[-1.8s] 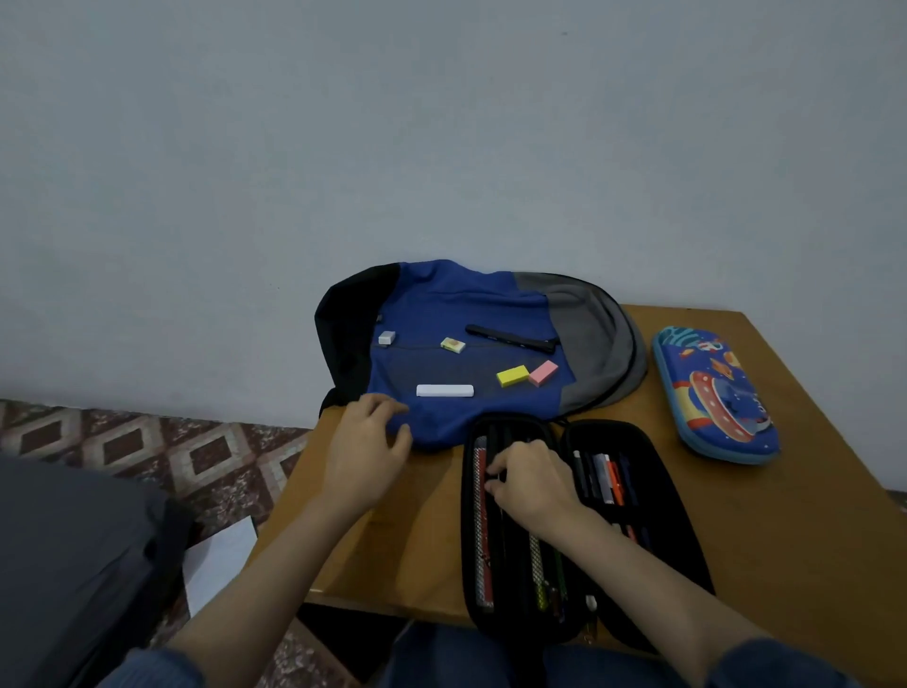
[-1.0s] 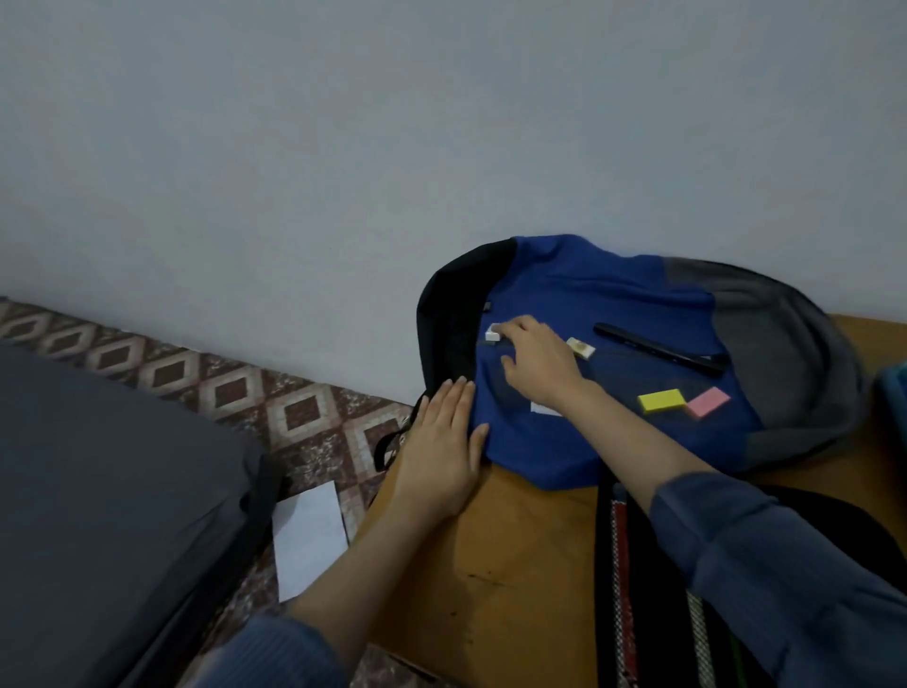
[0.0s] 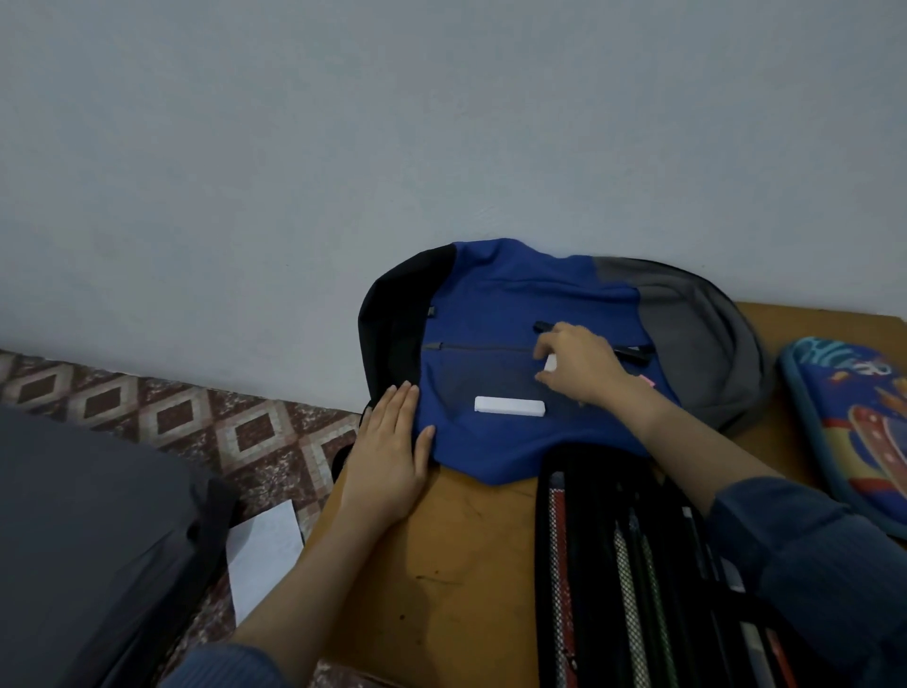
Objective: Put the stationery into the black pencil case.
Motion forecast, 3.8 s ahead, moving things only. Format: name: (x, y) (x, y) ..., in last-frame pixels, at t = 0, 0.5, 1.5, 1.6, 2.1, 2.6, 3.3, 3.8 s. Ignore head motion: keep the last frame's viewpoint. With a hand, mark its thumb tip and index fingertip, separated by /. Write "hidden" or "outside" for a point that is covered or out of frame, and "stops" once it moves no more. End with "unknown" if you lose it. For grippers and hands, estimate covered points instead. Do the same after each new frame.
small white eraser: (550, 363) (563, 397) stops
black pen: (618, 350) (565, 362) (621, 367) (651, 383) (706, 490) (685, 544) (603, 588) hidden
left hand: (432, 425)/(413, 383) (430, 425)/(413, 381) (527, 468)/(511, 496) (574, 508)/(551, 541) (607, 596)/(564, 568) (564, 562)/(564, 589) (566, 557)/(568, 585) (529, 531)/(546, 562)
right hand: (536, 366)/(537, 351) (543, 375)/(544, 353) (627, 375)/(625, 391) (655, 407)/(660, 412) (712, 455)/(717, 430) (687, 471)/(710, 438) (591, 535)/(601, 487) (557, 541)/(568, 541)

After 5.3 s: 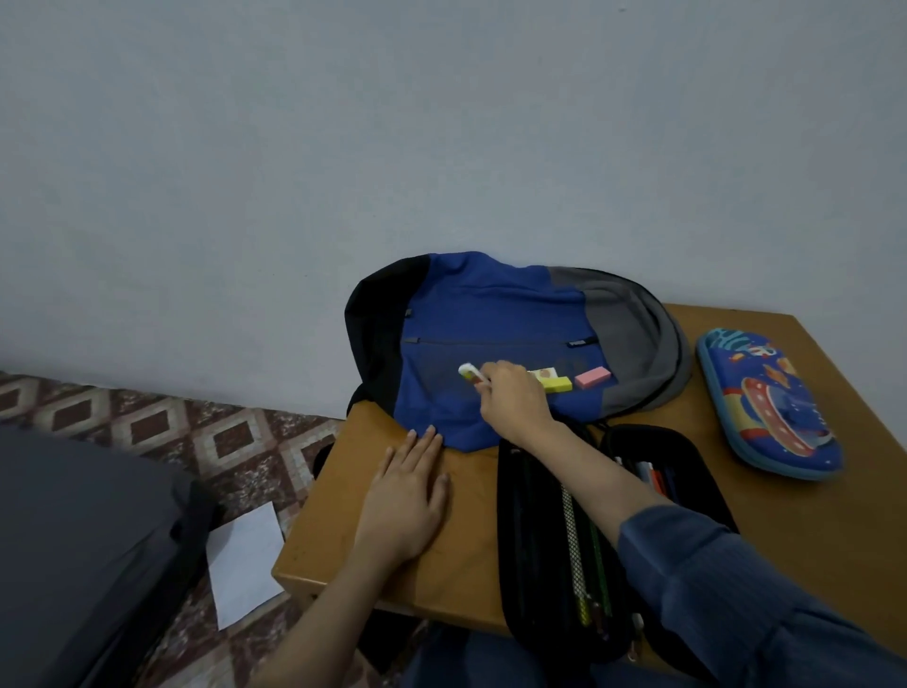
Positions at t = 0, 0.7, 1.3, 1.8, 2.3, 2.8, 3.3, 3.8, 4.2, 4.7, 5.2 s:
long white box with colorful label: (475, 376) (554, 488) (544, 544) (540, 548) (544, 564) (548, 578) stops
pink eraser: (592, 377) (592, 377) (592, 377) (592, 377) (592, 377) (592, 377) (592, 377) (585, 378) (584, 372) (548, 479) (543, 510)
left hand: (445, 467)/(438, 421) (445, 466)/(438, 426) (464, 455)/(463, 441) (547, 542)/(541, 482) (551, 547)/(541, 501) (520, 501)/(516, 455) (479, 450)/(462, 401) (477, 457)/(460, 415) (481, 456)/(462, 418) (512, 484)/(472, 422) (507, 486)/(506, 437)
right hand: (482, 379)/(485, 377) (557, 468)/(550, 454) (575, 516)/(533, 481) (573, 512)/(536, 489) (573, 510)/(554, 495) (547, 515)/(540, 471) (579, 403)/(571, 406) (589, 373)/(596, 356) (580, 367)/(583, 362) (550, 472)/(548, 456) (532, 488)/(533, 477)

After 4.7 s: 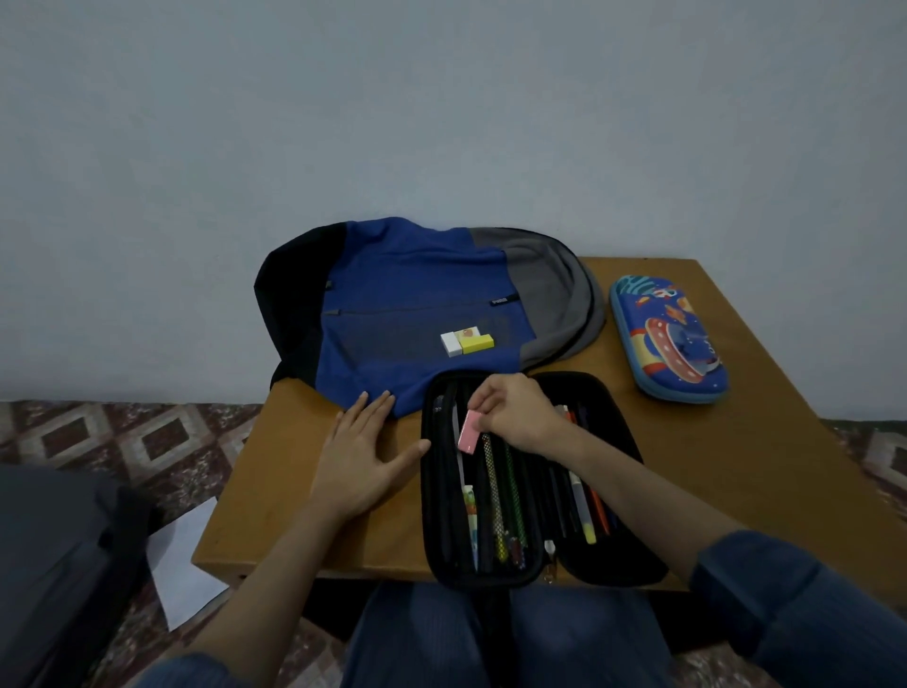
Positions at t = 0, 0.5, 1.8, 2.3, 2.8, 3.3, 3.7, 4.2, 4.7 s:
pink eraser: (471, 431) (466, 461) stops
yellow eraser: (478, 343) (478, 343) (471, 349) (478, 339) (457, 417) stops
left hand: (431, 439)/(395, 387) (427, 442)/(427, 396) stops
right hand: (472, 424)/(469, 410) (455, 441)/(457, 432) (479, 352)/(485, 344) (484, 330)/(480, 323) (459, 408)/(466, 400) (454, 423)/(454, 407) (474, 351)/(465, 362) (431, 343)/(456, 349) (464, 336)/(459, 334)

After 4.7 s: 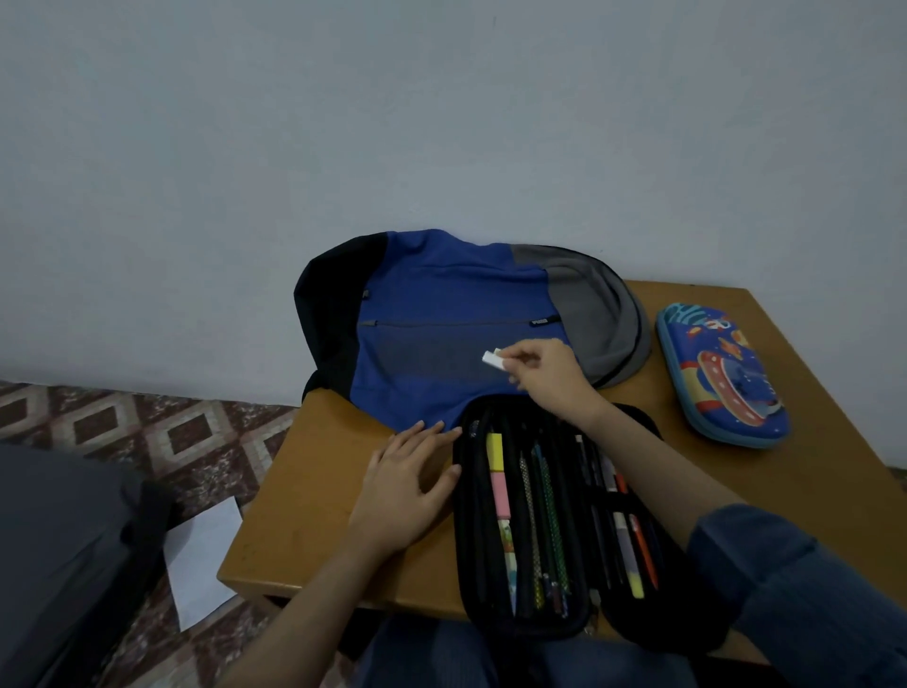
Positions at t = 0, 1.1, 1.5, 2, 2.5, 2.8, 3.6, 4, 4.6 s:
small white eraser: (495, 360) (494, 426) stops
left hand: (458, 463)/(462, 423) (458, 465)/(463, 422) (466, 447)/(462, 400) (503, 461)/(492, 413) (503, 450)/(497, 407) (498, 451)/(495, 410) (442, 412)/(430, 381) (437, 445)/(433, 403) (435, 447)/(432, 405)
right hand: (505, 358)/(499, 355) (495, 425)/(500, 421) (517, 417)/(522, 425) (496, 427)/(531, 424) (499, 428)/(523, 411) (500, 427)/(525, 425) (502, 424)/(512, 428) (509, 359)/(499, 346) (511, 369)/(504, 362)

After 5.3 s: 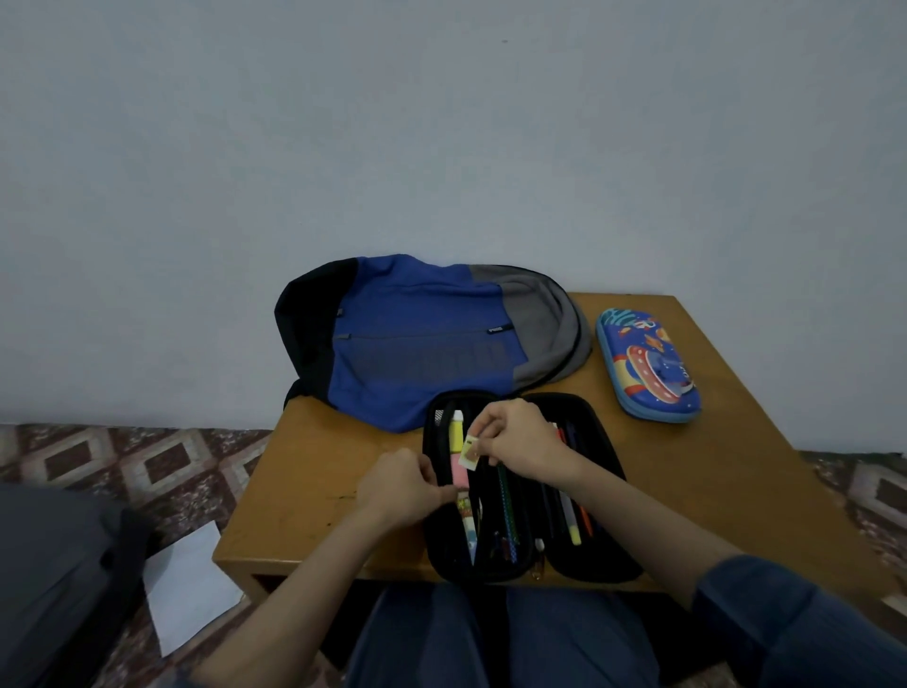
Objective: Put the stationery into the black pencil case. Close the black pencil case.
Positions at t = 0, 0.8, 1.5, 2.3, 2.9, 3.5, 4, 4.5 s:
black pencil case: (529, 487) (529, 487) (530, 487) (485, 484) (561, 409) (558, 429) (561, 487) (582, 443)
left hand: (464, 483)/(430, 490) (444, 488)/(451, 482) (483, 480)/(477, 488) (466, 468)/(462, 468) (536, 468)/(543, 489) (451, 434)/(453, 434) (455, 402)/(456, 419) (455, 385)/(456, 401)
right hand: (478, 441)/(473, 440) (509, 449)/(508, 454) (591, 412)/(616, 453) (480, 472)/(496, 453) (559, 399)/(569, 401) (567, 416)/(566, 405) (572, 450)/(551, 464) (613, 436)/(565, 446)

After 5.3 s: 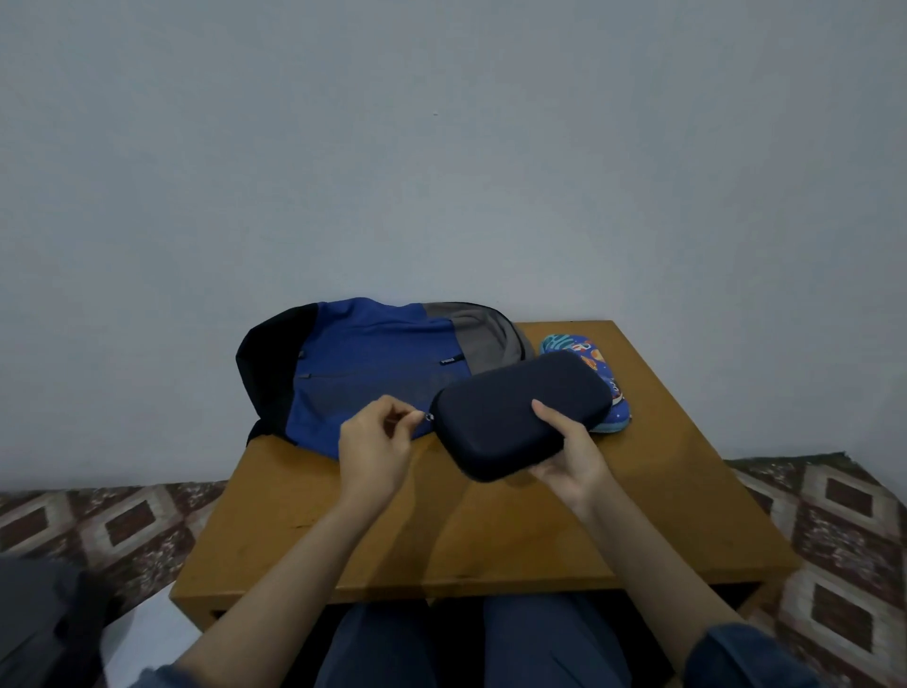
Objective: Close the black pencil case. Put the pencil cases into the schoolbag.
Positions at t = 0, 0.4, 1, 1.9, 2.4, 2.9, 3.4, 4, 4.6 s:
black pencil case: (520, 414) (517, 440) (477, 404) (673, 380) (640, 373) (643, 369) (638, 377) stops
blue, gray and black schoolbag: (383, 370) (383, 370) (383, 370) (383, 370) (383, 370) (372, 374) (376, 395) (364, 407) (359, 395)
left hand: (415, 410)/(418, 419) (445, 417)/(432, 407) (448, 422)/(452, 428) (475, 439)/(450, 407) (472, 426)/(456, 402) (432, 397)/(429, 401) (410, 403)/(409, 411) (405, 454)/(400, 439) (361, 416)/(358, 406)
right hand: (526, 407)/(526, 399) (527, 426)/(522, 417) (505, 423)/(521, 409) (719, 398)/(718, 401) (685, 385)/(681, 389) (638, 412)/(660, 393) (409, 449)/(419, 444) (421, 455)/(414, 474) (553, 402)/(546, 426)

